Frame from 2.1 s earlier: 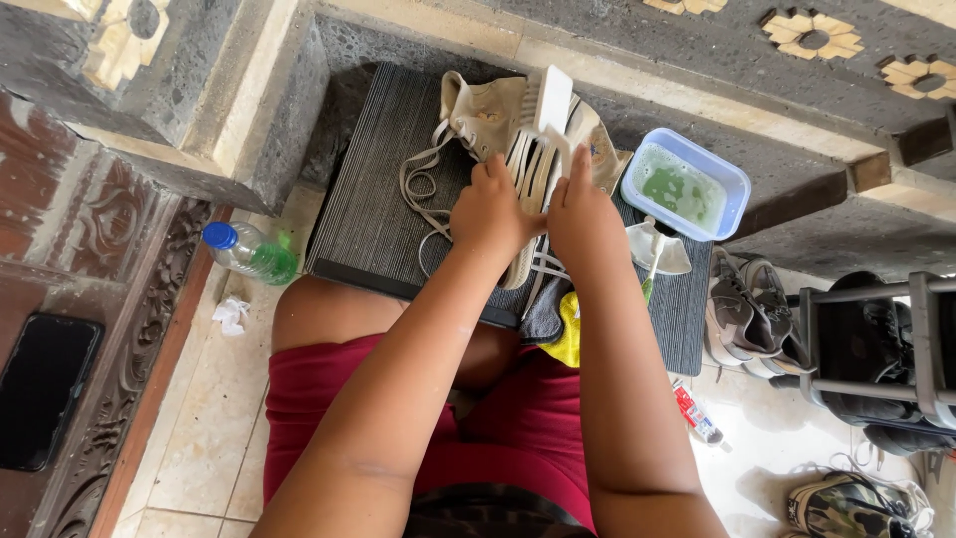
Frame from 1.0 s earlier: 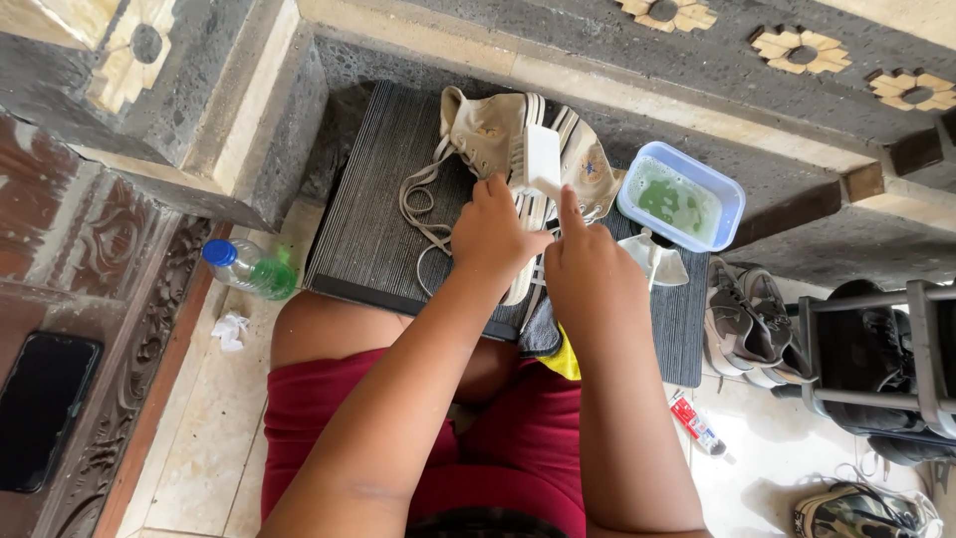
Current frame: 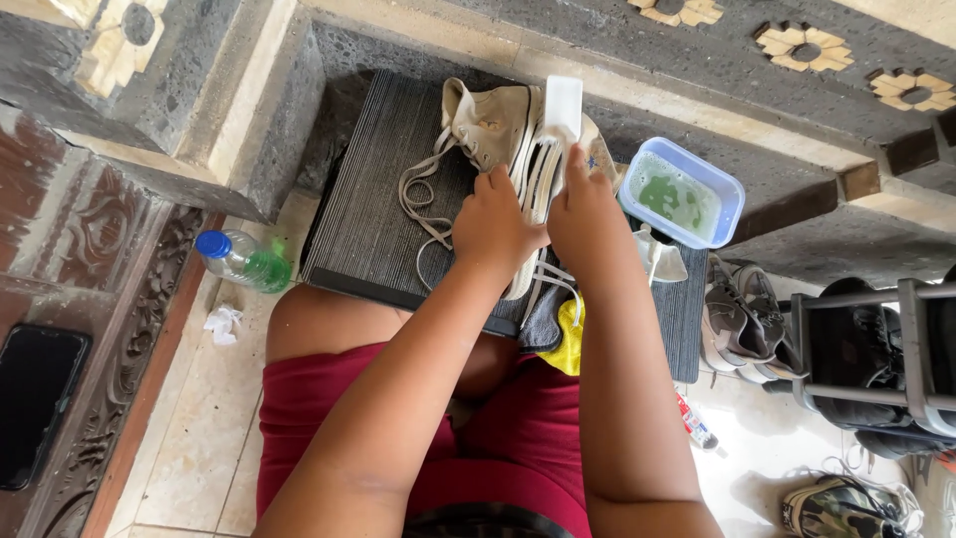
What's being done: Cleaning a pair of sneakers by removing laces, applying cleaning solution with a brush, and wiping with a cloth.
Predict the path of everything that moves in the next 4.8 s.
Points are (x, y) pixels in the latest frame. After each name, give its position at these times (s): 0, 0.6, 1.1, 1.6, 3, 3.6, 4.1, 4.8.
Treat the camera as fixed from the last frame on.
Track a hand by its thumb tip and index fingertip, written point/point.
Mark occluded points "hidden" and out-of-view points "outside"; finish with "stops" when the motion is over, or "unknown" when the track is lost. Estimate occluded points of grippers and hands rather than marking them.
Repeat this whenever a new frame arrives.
white scrub brush: (566, 136) (557, 149) (545, 205) (558, 168) (548, 194) (553, 184) (563, 139) (575, 132)
right hand: (570, 198)/(575, 153) (556, 246)/(565, 201) (556, 281)/(565, 234) (562, 236)/(573, 195) (559, 274)/(567, 221) (574, 261)/(580, 212) (562, 244)/(570, 195) (581, 225)/(586, 181)

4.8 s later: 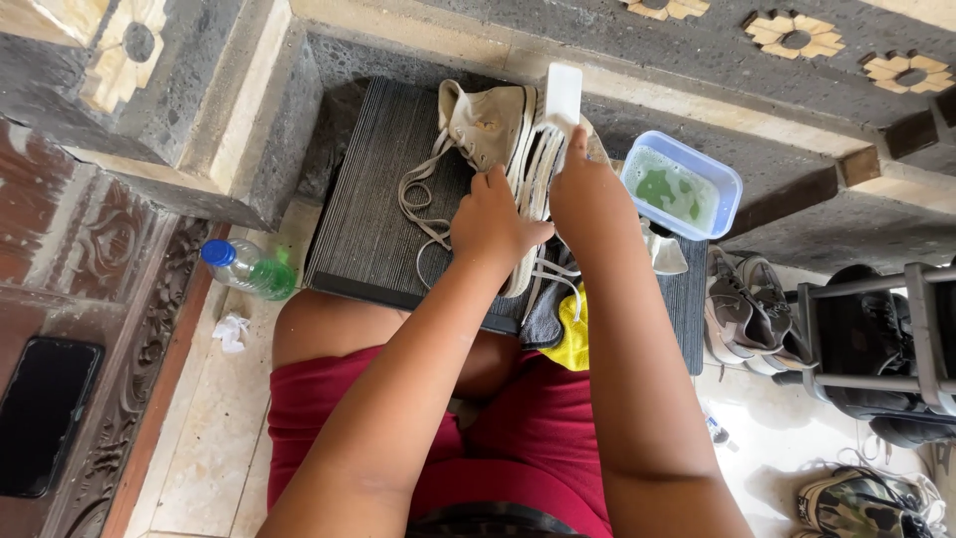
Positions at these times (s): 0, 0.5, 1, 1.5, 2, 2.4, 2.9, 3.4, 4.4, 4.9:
white scrub brush: (566, 126) (561, 161) (541, 211) (562, 127) (562, 137) (543, 199) (571, 138) (545, 178) (551, 155) (563, 131)
left hand: (542, 220)/(495, 169) (548, 221)/(499, 173) (534, 218)/(496, 174) (552, 214)/(494, 173) (553, 201)/(493, 172) (544, 215)/(495, 171) (548, 210)/(496, 173) (527, 218)/(498, 176) (552, 214)/(492, 174) (551, 213)/(494, 170)
right hand: (576, 217)/(580, 174) (559, 232)/(561, 196) (557, 290)/(562, 231) (569, 242)/(572, 191) (558, 251)/(564, 198) (561, 265)/(564, 214) (564, 268)/(569, 214) (555, 250)/(565, 198) (567, 252)/(574, 203) (569, 208)/(576, 165)

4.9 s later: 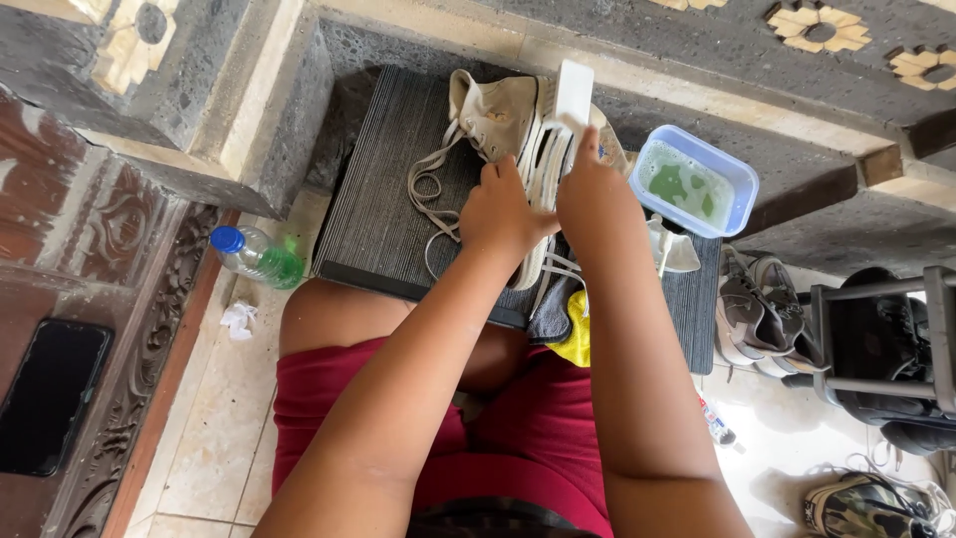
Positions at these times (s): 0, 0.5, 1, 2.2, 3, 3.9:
white scrub brush: (577, 124) (558, 184) (580, 113) (579, 147) (564, 157) (569, 155)
right hand: (581, 203)/(589, 160) (576, 255)/(581, 199) (587, 177)/(595, 139) (590, 208)/(597, 166) (572, 235)/(583, 186) (574, 241)/(581, 193)

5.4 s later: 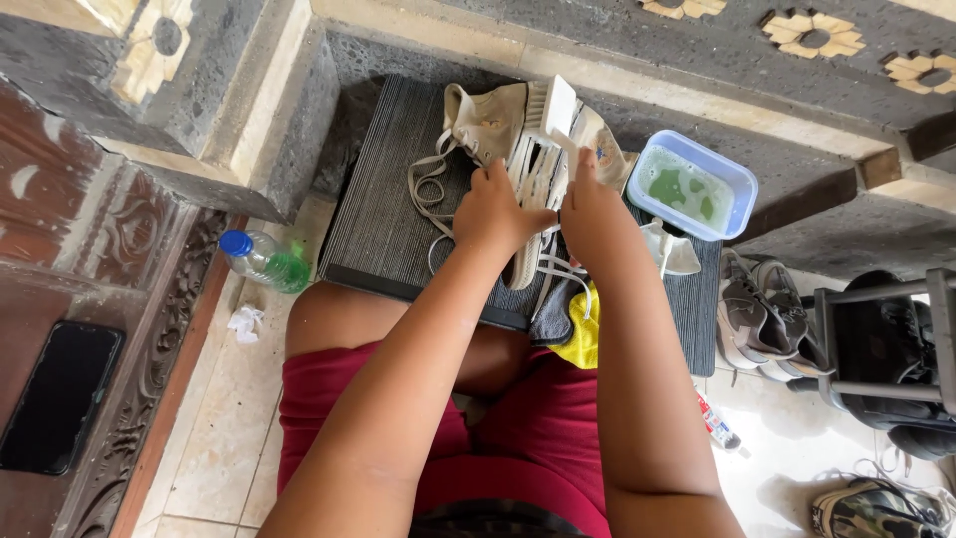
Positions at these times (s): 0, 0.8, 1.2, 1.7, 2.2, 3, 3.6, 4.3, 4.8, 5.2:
white scrub brush: (565, 139) (609, 163) (671, 186) (703, 213) (703, 220) (693, 217) stops
beige high-top sneaker: (500, 157) (493, 158) (478, 172) stops
beige high-top sneaker: (593, 155) (581, 185) (570, 182) (554, 207) (554, 207) (554, 207) (554, 207) (564, 196) (551, 195) (553, 185)
yellow and gray cloth: (569, 321) (569, 321) (569, 321) (569, 321) (570, 330) (576, 325) (601, 299) (604, 286) (565, 248) (527, 225)
left hand: (555, 209)/(498, 167) (550, 228)/(532, 151) (576, 214)/(593, 160) (636, 232)/(663, 203) (618, 291)/(617, 241) (602, 279)/(605, 255) (663, 219)/(669, 207) (566, 228)/(584, 192) (564, 303)/(546, 221) (573, 277)/(555, 217)
right hand: (572, 209)/(584, 175) (622, 220)/(628, 182) (681, 238)/(691, 202) (704, 250)/(719, 228) (703, 238)/(719, 230) (678, 261)/(707, 230) (685, 264)/(665, 246) (635, 261)/(621, 232) (577, 244)/(587, 214) (554, 241)/(565, 191)

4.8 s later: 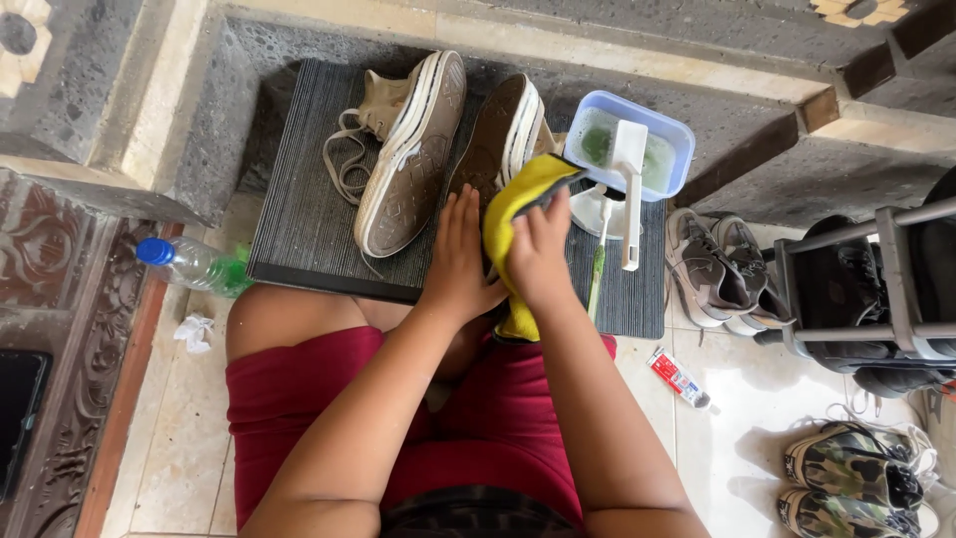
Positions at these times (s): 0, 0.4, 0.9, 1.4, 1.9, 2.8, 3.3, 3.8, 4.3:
beige high-top sneaker: (493, 167) (495, 157) (492, 163) (496, 173) (494, 175) (492, 174) (492, 173) (496, 175) (510, 149)
yellow and gray cloth: (520, 221) (476, 199) (469, 171) (473, 149) (472, 127) (480, 123) (486, 116) (486, 122) (465, 190)
left hand: (506, 275)/(475, 192) (513, 247)/(488, 187) (498, 242)/(474, 188) (506, 253)/(467, 189) (506, 246)/(462, 183) (505, 241)/(459, 184) (506, 246)/(462, 186) (503, 247)/(461, 185) (501, 240)/(478, 194)
right hand: (515, 213)/(525, 182) (493, 212)/(499, 160) (483, 172)/(490, 125) (490, 147)/(501, 96) (493, 127)/(499, 66) (495, 109)/(508, 70) (503, 87)/(510, 56) (486, 134)/(502, 94) (475, 219)/(473, 166)

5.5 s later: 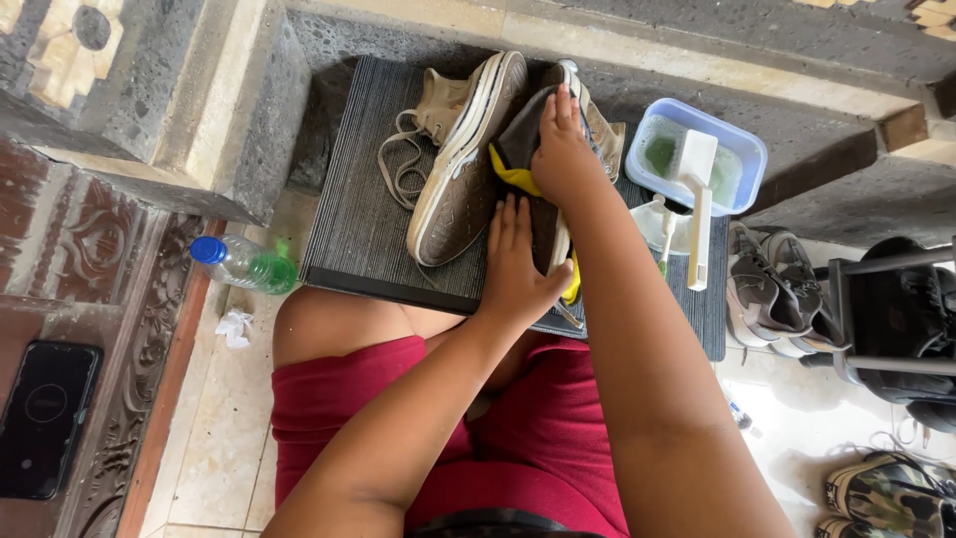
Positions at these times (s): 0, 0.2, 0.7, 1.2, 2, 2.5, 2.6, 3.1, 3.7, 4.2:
beige high-top sneaker: (547, 187) (547, 181) (544, 176) (555, 176) (550, 162) (542, 167) (542, 169) (554, 153) stops
yellow and gray cloth: (524, 148) (536, 134) (550, 117) (543, 150) (535, 144) (533, 114) (533, 116) (534, 191) (541, 216) (526, 199)
left hand: (566, 265)/(524, 199) (575, 272)/(536, 201) (583, 262)/(538, 194) (579, 263)/(536, 197) (567, 255)/(524, 191) (567, 258)/(526, 193) (562, 261)/(525, 194) (571, 253)/(558, 194) (563, 252)/(554, 215) (559, 253)/(548, 201)
right hand: (550, 150)/(554, 98) (559, 141)/(569, 85) (567, 113)/(578, 64) (559, 168)/(570, 116) (554, 159)/(566, 110) (561, 128)/(574, 68) (556, 134)/(572, 78) (545, 224)/(556, 173) (601, 213)/(585, 184) (534, 205)/(541, 171)

